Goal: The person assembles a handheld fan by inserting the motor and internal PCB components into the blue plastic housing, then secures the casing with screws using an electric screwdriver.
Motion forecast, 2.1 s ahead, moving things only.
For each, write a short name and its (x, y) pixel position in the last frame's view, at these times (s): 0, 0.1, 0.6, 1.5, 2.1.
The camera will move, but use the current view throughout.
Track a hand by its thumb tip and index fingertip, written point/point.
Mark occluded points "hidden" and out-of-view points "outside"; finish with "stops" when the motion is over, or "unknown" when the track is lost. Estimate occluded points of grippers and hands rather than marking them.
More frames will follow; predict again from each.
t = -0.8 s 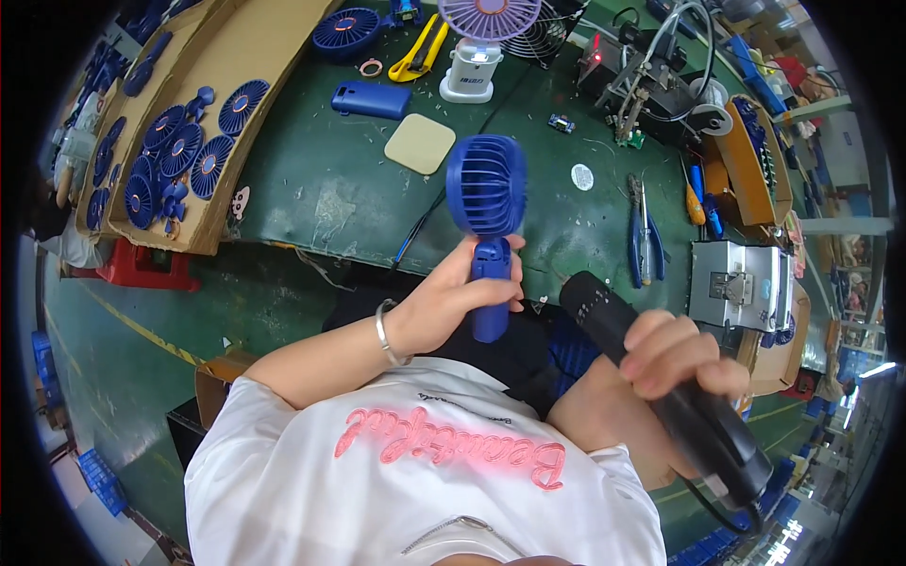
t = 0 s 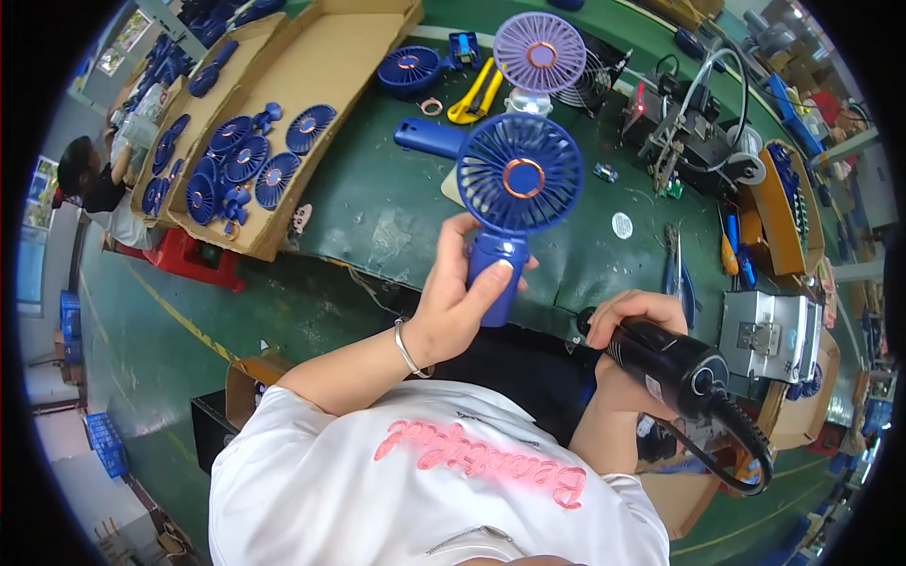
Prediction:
blue handheld fan: (512, 202) (460, 157) (420, 2) outside outside
black electric screwdriver: (658, 361) (659, 357) (661, 359) (660, 344) (688, 354)
left hand: (503, 261)/(489, 215) (463, 210)/(450, 178) (412, 22)/(414, 14) (246, 130)/(234, 130) (212, 91)/(204, 102)
right hand: (617, 325)/(624, 305) (623, 325)/(629, 308) (710, 412)/(638, 309) (697, 390)/(633, 297) (735, 410)/(698, 321)

